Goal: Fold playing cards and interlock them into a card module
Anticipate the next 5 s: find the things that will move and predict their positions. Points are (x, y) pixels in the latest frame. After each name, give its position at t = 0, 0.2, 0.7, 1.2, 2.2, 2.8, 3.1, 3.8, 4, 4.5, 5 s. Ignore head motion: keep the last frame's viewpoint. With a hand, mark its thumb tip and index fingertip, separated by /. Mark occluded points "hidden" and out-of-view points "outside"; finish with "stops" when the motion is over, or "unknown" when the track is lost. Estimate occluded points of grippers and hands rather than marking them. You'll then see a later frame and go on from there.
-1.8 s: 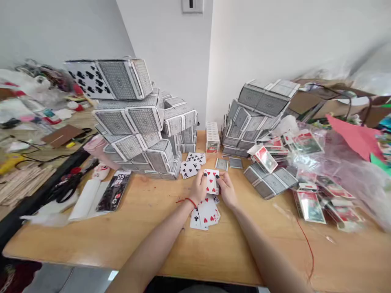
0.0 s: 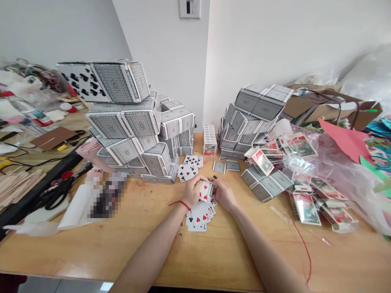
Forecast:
red hearts playing card: (206, 191) (205, 194) (205, 183) (206, 186) (209, 178) (210, 184) (207, 184) (204, 185) (203, 186) (202, 190) (204, 193)
left hand: (202, 181)/(208, 184) (201, 184)/(208, 186) (205, 180)/(206, 175) (206, 180)/(207, 180) (206, 178)/(202, 171) (207, 180)/(208, 180) (204, 177)/(205, 175) (199, 179)/(202, 180) (198, 180)/(202, 180) (198, 180)/(202, 183) (203, 180)/(205, 173)
right hand: (214, 180)/(210, 182) (211, 186)/(209, 189) (212, 181)/(208, 180) (209, 184)/(207, 186) (216, 179)/(216, 179) (215, 179)/(211, 179) (211, 181)/(210, 180) (209, 183)/(208, 181) (209, 183)/(208, 181) (209, 186)/(209, 184) (208, 187)/(204, 192)

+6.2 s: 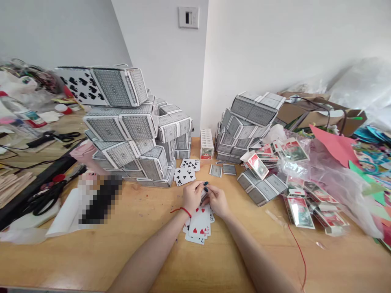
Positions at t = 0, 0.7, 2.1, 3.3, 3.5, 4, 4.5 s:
red hearts playing card: (204, 192) (204, 192) (205, 192) (204, 189) (204, 188) (208, 188) (210, 184)
right hand: (206, 188)/(200, 188) (206, 188)/(200, 191) (210, 185)/(208, 191) (208, 185)/(205, 182) (210, 184)/(206, 184) (214, 184)/(211, 184) (218, 180)/(216, 181)

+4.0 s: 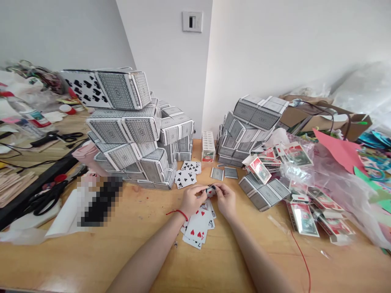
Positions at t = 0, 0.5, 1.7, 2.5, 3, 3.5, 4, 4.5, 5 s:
left hand: (204, 192)/(210, 188) (204, 190)/(206, 185) (203, 188)/(203, 187) (202, 188)/(205, 186) (197, 189)/(205, 184) (197, 188)/(202, 179) (201, 187)/(203, 182) (196, 189)/(203, 180) (199, 187)/(202, 182)

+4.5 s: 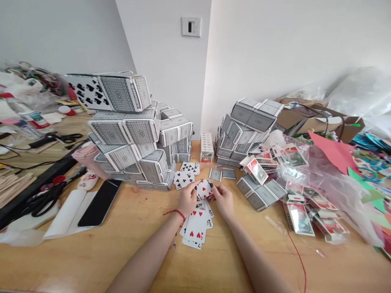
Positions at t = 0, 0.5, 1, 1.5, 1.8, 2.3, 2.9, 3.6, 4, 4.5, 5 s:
red hearts playing card: (204, 190) (204, 191) (202, 189) (201, 177) (200, 182) (201, 189) (205, 191) (205, 191) (204, 191) (206, 191) (211, 189)
left hand: (195, 190)/(202, 180) (197, 188)/(201, 183) (192, 184)/(194, 181) (198, 187)/(197, 183) (203, 192)/(201, 177) (206, 197)/(203, 181) (206, 199)/(205, 182) (203, 198)/(205, 183) (204, 197)/(205, 184) (205, 201)/(206, 186) (203, 191)/(202, 179)
right hand: (213, 186)/(210, 187) (212, 187)/(205, 188) (210, 187)/(204, 188) (218, 183)/(212, 181) (212, 186)/(209, 179) (212, 187)/(208, 180) (209, 189)/(208, 181) (209, 189)/(211, 181) (206, 192)/(210, 184) (205, 193)/(213, 185) (208, 191)/(218, 183)

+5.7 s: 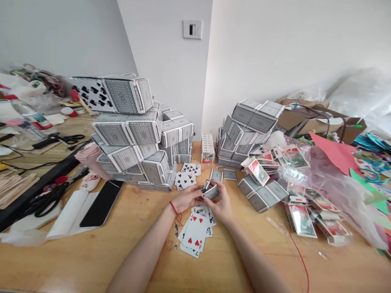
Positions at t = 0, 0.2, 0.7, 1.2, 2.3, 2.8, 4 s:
left hand: (204, 193)/(208, 189) (203, 192)/(207, 189) (204, 197)/(209, 189) (207, 197)/(206, 179) (201, 195)/(206, 181) (202, 197)/(207, 182) (205, 198)/(210, 183)
right hand: (205, 198)/(213, 183) (206, 199)/(212, 187) (206, 199)/(211, 185) (212, 192)/(209, 183) (211, 191)/(209, 190) (211, 190)/(205, 188) (214, 189)/(211, 184)

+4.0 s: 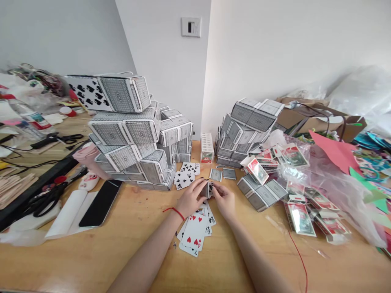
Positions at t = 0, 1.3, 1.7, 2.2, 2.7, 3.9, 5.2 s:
right hand: (213, 189)/(210, 184) (211, 190)/(207, 196) (209, 191)/(206, 197) (209, 190)/(207, 191) (209, 191)/(208, 185) (212, 189)/(210, 193) (213, 188)/(211, 193)

